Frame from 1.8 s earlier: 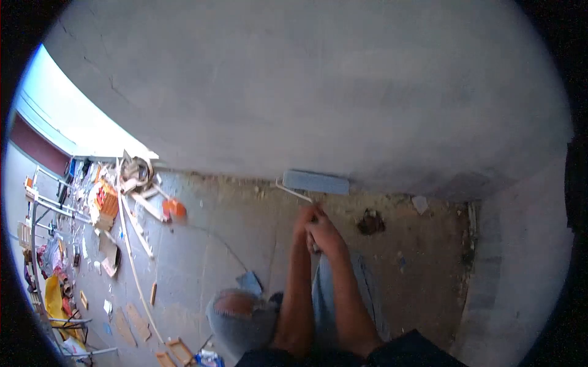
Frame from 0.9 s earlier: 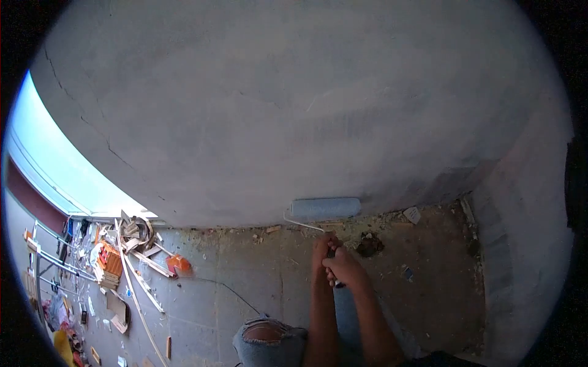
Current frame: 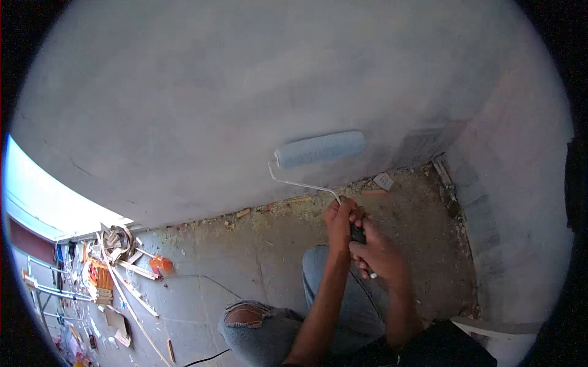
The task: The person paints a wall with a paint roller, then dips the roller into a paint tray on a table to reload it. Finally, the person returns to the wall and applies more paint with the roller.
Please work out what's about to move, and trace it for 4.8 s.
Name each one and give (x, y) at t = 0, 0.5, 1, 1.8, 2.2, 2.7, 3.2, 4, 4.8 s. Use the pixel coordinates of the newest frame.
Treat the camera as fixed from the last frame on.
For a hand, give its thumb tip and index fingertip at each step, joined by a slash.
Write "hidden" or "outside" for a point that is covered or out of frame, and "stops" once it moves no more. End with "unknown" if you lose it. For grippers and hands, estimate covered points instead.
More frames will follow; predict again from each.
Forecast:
light blue paint roller: (320, 150) (399, 152) (464, 109) (449, 135) (454, 141) (429, 157) (424, 119) (423, 131) (462, 111)
left hand: (350, 198)/(350, 209) (430, 202)/(430, 210) (469, 145)/(477, 156) (458, 154)/(460, 160) (465, 155)/(464, 162) (438, 190)/(437, 198) (437, 164)/(439, 173) (434, 178)/(432, 182) (470, 152)/(473, 161)
right hand: (352, 249)/(357, 226) (441, 236)/(439, 224) (492, 172)/(489, 176) (468, 168)/(469, 170) (466, 170)/(466, 167) (445, 217)/(445, 219) (446, 186)/(441, 189) (445, 187)/(441, 195) (473, 176)/(468, 187)

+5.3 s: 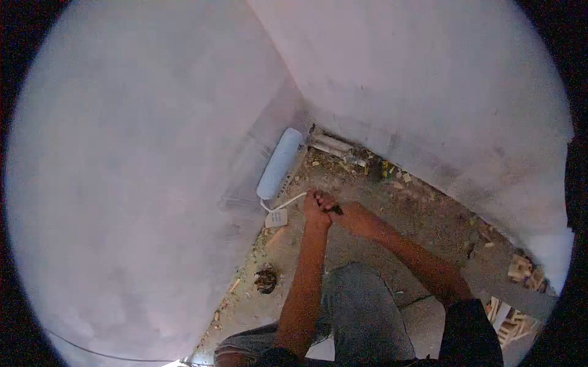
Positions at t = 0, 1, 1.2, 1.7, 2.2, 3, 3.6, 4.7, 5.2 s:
light blue paint roller: (279, 164) (275, 184) (264, 182) (268, 191) (255, 182) (259, 187) (258, 181) (259, 167) (256, 159)
left hand: (314, 187)/(317, 198) (299, 207)/(297, 215) (292, 206)/(292, 216) (293, 211)/(294, 222) (289, 208)/(287, 220) (295, 211)/(303, 222) (296, 211)/(302, 222) (256, 215)/(250, 223) (249, 226)/(250, 227)
right hand: (336, 223)/(343, 217) (310, 222)/(309, 233) (312, 229)/(312, 242) (324, 227)/(323, 241) (321, 229)/(323, 236) (322, 242)/(326, 237) (316, 244)/(322, 239) (248, 258)/(260, 251) (237, 261)/(254, 252)

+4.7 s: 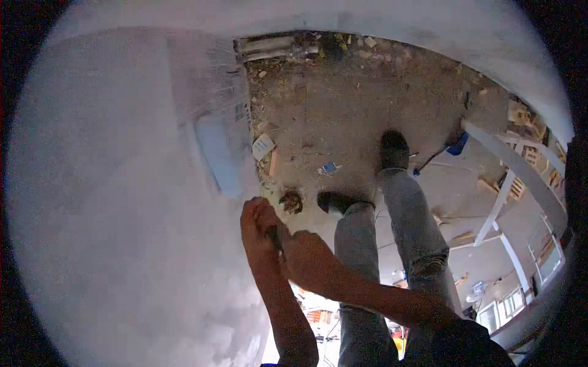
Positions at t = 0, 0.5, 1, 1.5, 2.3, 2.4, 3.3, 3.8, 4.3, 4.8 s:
light blue paint roller: (218, 157) (211, 164) (224, 149) (241, 132) (227, 164) (244, 149) (222, 184) (230, 177) (250, 157) (246, 166)
left hand: (254, 200)/(255, 212) (259, 228)/(260, 227) (257, 193)/(256, 208) (275, 166)/(273, 179) (261, 216)/(256, 229) (270, 188)/(270, 198) (264, 232)/(263, 241) (276, 216)/(272, 229) (278, 179)/(276, 190) (284, 182)/(282, 191)
right hand: (283, 258)/(285, 239) (282, 281)/(285, 257) (282, 247)/(283, 234) (294, 203)/(299, 197) (289, 266)/(293, 262) (285, 222)/(289, 218) (294, 282)/(291, 263) (301, 263)/(300, 250) (299, 210)/(303, 206) (306, 212)/(309, 206)

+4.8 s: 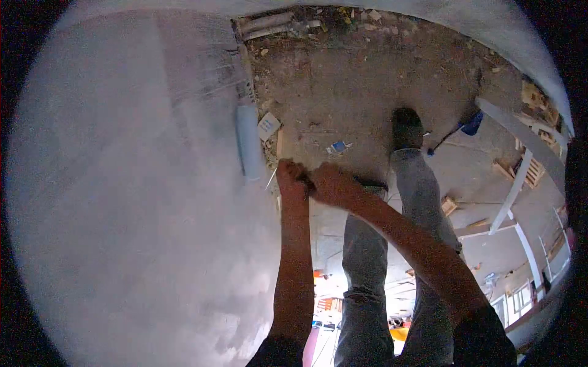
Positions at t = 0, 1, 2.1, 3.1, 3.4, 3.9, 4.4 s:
light blue paint roller: (249, 142) (199, 161) (182, 159) (225, 114) (205, 137) (192, 159) (214, 133)
left hand: (291, 159)/(288, 169) (263, 173)/(279, 183) (251, 186)/(267, 203) (259, 152)/(268, 167) (250, 185)/(261, 202) (247, 209)/(254, 228) (250, 177)/(262, 195)
right hand: (313, 189)/(316, 183) (323, 202)/(320, 182) (320, 225)/(324, 211) (307, 187)/(310, 168) (309, 227)/(309, 208) (303, 264)/(301, 240) (283, 231)/(284, 216)

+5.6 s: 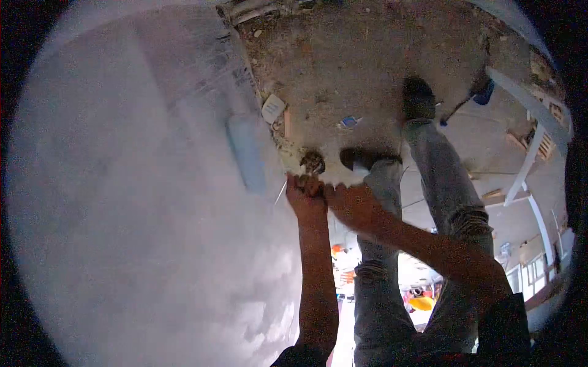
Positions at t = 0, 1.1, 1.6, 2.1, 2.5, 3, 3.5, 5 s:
light blue paint roller: (246, 152) (220, 152) (210, 146) (200, 148) (221, 114) (241, 108) (224, 126) (156, 228)
left hand: (288, 172)/(299, 181) (298, 162)/(301, 163) (291, 160)/(289, 174) (275, 187)/(277, 199) (293, 135)/(294, 148) (293, 116)/(293, 127) (281, 138)/(282, 154) (255, 187)/(266, 200)
right hand: (334, 204)/(336, 195) (341, 188)/(336, 174) (329, 156)/(328, 144) (324, 213)/(322, 195) (326, 169)/(330, 160) (323, 146)/(324, 137) (320, 176)/(320, 165) (321, 199)/(318, 182)

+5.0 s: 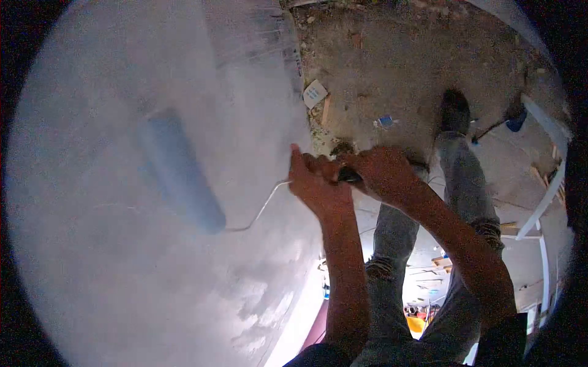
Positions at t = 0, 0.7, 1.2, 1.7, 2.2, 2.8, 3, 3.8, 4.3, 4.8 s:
light blue paint roller: (182, 172) (222, 124) (206, 125) (201, 106) (258, 57) (247, 65) (275, 43) (244, 31) (240, 20) (210, 18)
left hand: (296, 150)/(305, 165) (331, 116)/(334, 130) (321, 109)/(325, 121) (314, 104)/(318, 119) (333, 91)/(331, 104) (320, 85)/(322, 97) (327, 56)/(326, 66) (299, 23)/(300, 35) (309, 15)/(312, 26) (305, 13)/(306, 26)
right hand: (355, 179)/(355, 162) (379, 149)/(382, 137) (378, 142)/(382, 133) (383, 141)/(389, 135) (367, 133)/(371, 134) (358, 126)/(362, 128) (356, 83)/(360, 82) (327, 52)/(340, 43) (330, 41)/(342, 30) (348, 44)/(360, 37)

